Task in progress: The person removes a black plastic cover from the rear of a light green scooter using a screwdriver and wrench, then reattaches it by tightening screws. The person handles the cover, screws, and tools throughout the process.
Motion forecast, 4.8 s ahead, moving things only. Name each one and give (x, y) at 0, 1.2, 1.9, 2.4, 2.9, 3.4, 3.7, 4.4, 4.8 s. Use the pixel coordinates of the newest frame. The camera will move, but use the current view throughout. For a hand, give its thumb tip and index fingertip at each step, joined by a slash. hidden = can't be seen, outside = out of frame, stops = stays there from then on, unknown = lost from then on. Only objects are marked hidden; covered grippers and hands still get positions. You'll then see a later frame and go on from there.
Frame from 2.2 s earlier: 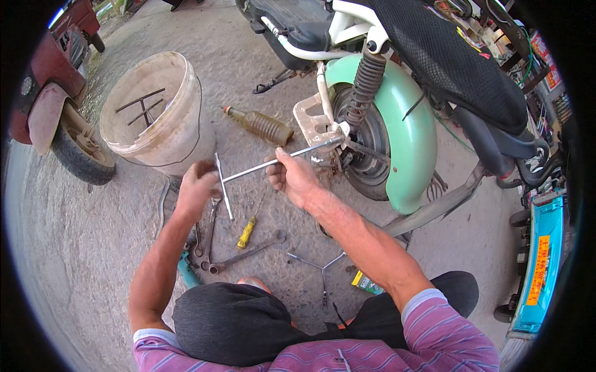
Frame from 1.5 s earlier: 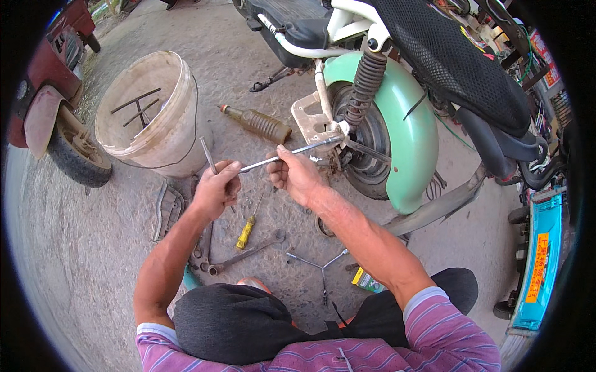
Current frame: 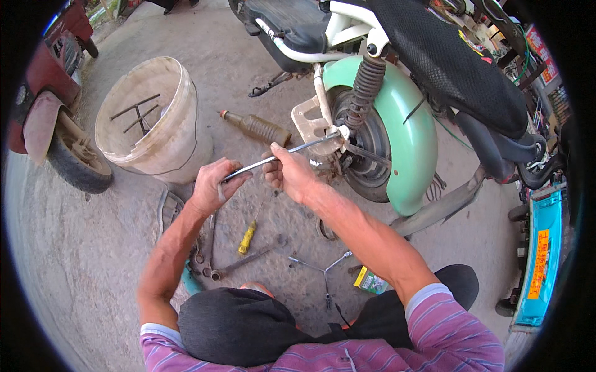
silver T-handle socket wrench: (277, 157) (273, 154) (274, 158) (273, 161) (269, 163) (254, 205) (250, 232) stops
black plastic cover: (170, 210) (170, 210) (170, 210) (170, 210) (170, 210) (170, 210) (170, 210) (171, 219) (233, 183)
left hand: (247, 177)/(240, 171) (236, 167)/(242, 165) (247, 179)/(243, 173) (240, 177)/(234, 162) (236, 178)/(236, 163) (227, 228)/(231, 218) (214, 244)/(200, 238) (173, 242)/(162, 228) (204, 204)/(219, 191)
right hand: (274, 145)/(265, 158) (283, 142)/(273, 152) (189, 154)/(197, 149) (193, 174)/(202, 161) (189, 180)/(201, 176) (267, 212)/(264, 201) (273, 224)/(269, 219) (273, 219)/(270, 216) (275, 210)/(272, 199)

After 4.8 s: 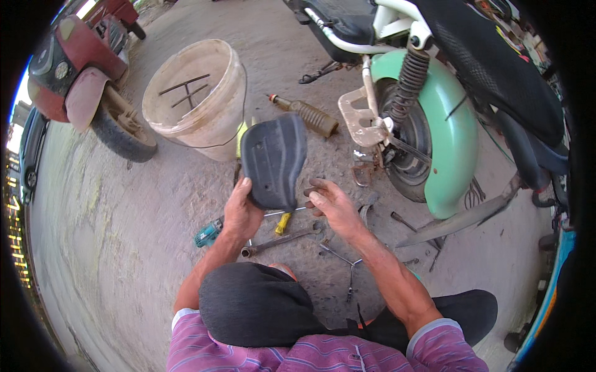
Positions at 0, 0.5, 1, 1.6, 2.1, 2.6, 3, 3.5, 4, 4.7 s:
black plastic cover: (275, 162) (326, 124) (361, 115) stops
left hand: (244, 179)/(261, 169) (298, 133)/(306, 131) (339, 116)/(342, 118) (342, 113)/(344, 119) (335, 108)/(342, 115) (335, 107)/(341, 111) (335, 108)/(342, 114) stops
right hand: (313, 194)/(311, 184) (347, 154)/(347, 146) (384, 157)/(389, 150) (373, 139)/(360, 144) (372, 144)/(363, 148) (373, 145)/(363, 146) (372, 146)/(358, 153) (375, 146)/(360, 150) (374, 148)/(359, 152) (375, 144)/(361, 147)

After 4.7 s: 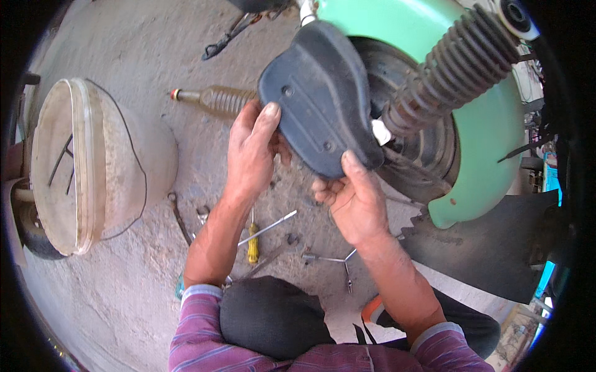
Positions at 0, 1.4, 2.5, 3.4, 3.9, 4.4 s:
black plastic cover: (319, 100) (324, 100) (321, 88) (320, 92) (319, 92) (323, 88)
small dark screw: hidden (268, 191) (318, 134) (320, 140) (321, 140) hidden
left hand: (272, 102)/(284, 110) (253, 184)/(253, 176) (309, 142)/(318, 127) (307, 152)/(319, 139) (310, 161)/(318, 145) (309, 142)/(308, 126)
right hand: (351, 152)/(326, 153) (350, 138)/(334, 140) (338, 144)/(317, 148) stops

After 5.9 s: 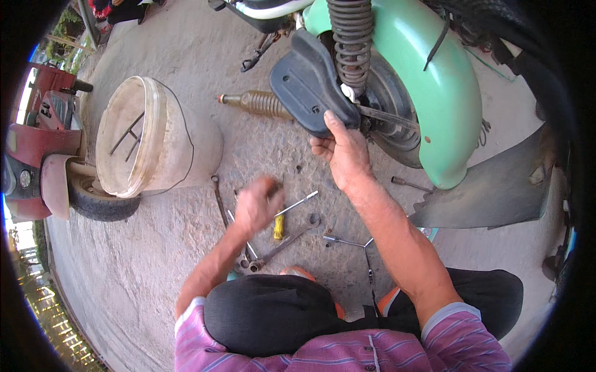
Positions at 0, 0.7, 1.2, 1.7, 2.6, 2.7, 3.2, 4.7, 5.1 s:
yellow-handled screwdriver: (279, 223) (257, 224) (243, 74) (256, 71) (253, 73) (252, 73) (246, 78) (249, 78) (277, 66)
left hand: (283, 193)/(277, 187) (251, 231)/(241, 222) (205, 51)/(212, 50) (221, 49)/(226, 49) (220, 56)/(225, 55) (219, 56)/(224, 55) (212, 64)/(220, 61) (226, 69)/(228, 59) (283, 74)/(260, 49)

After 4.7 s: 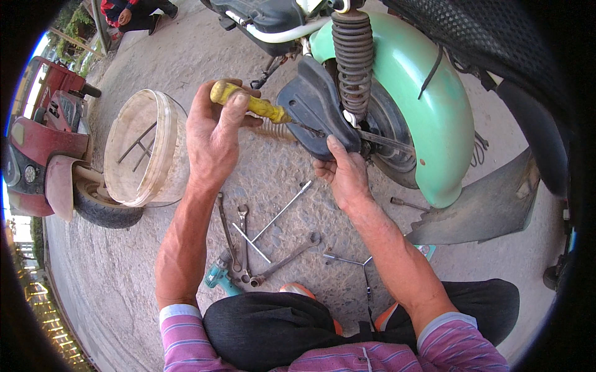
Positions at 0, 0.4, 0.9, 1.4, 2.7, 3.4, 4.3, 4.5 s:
black plastic cover: (317, 108) (320, 108) (330, 121) (326, 115) (322, 114) (326, 123) stops
yellow-handled screwdriver: (264, 109) (286, 104) (310, 91) (301, 86) (304, 96) (307, 87) (310, 78) (311, 83)
left hand: (239, 94)/(239, 84) (291, 102)/(270, 77) (330, 112)/(308, 73) (312, 96)/(290, 66) (300, 94)/(298, 60) (308, 96)/(307, 61) (306, 95)/(297, 68) (309, 93)/(305, 64)

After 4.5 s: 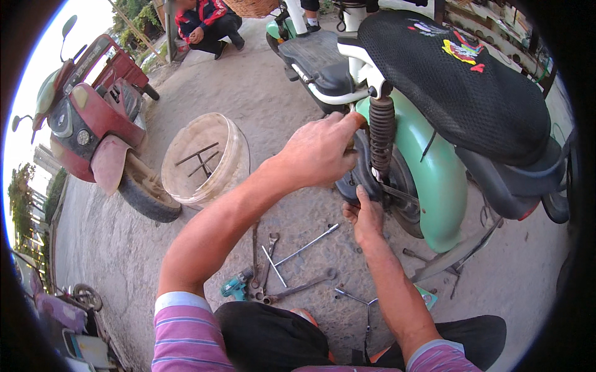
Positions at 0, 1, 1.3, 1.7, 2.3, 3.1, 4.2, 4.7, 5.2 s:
black plastic cover: (359, 175) (362, 188) (358, 181) (358, 178) (354, 177) (355, 181) (357, 175) stops
yellow-handled screwdriver: (352, 146) (360, 146) (359, 137) (358, 133) (356, 150) (351, 175) (265, 220) (269, 266) (278, 266)
small dark screw: hidden hidden hidden hidden hidden (341, 290) (341, 290) (344, 285) (333, 259)
left hand: (350, 153)/(350, 132) (356, 154)/(366, 127) (354, 152)/(355, 127) (350, 149)/(344, 127) (363, 143)/(348, 129) (361, 156)/(365, 127) (261, 209)/(250, 201) (259, 250)/(257, 254) (267, 252)/(265, 257)
right hand: (359, 186)/(351, 197) (362, 185)/(354, 196) (362, 185)/(355, 195) (362, 184)/(355, 195) (365, 180)/(357, 189) (363, 192)/(355, 201) (337, 251)/(340, 253) (349, 289)/(348, 286) (340, 257)/(338, 255)

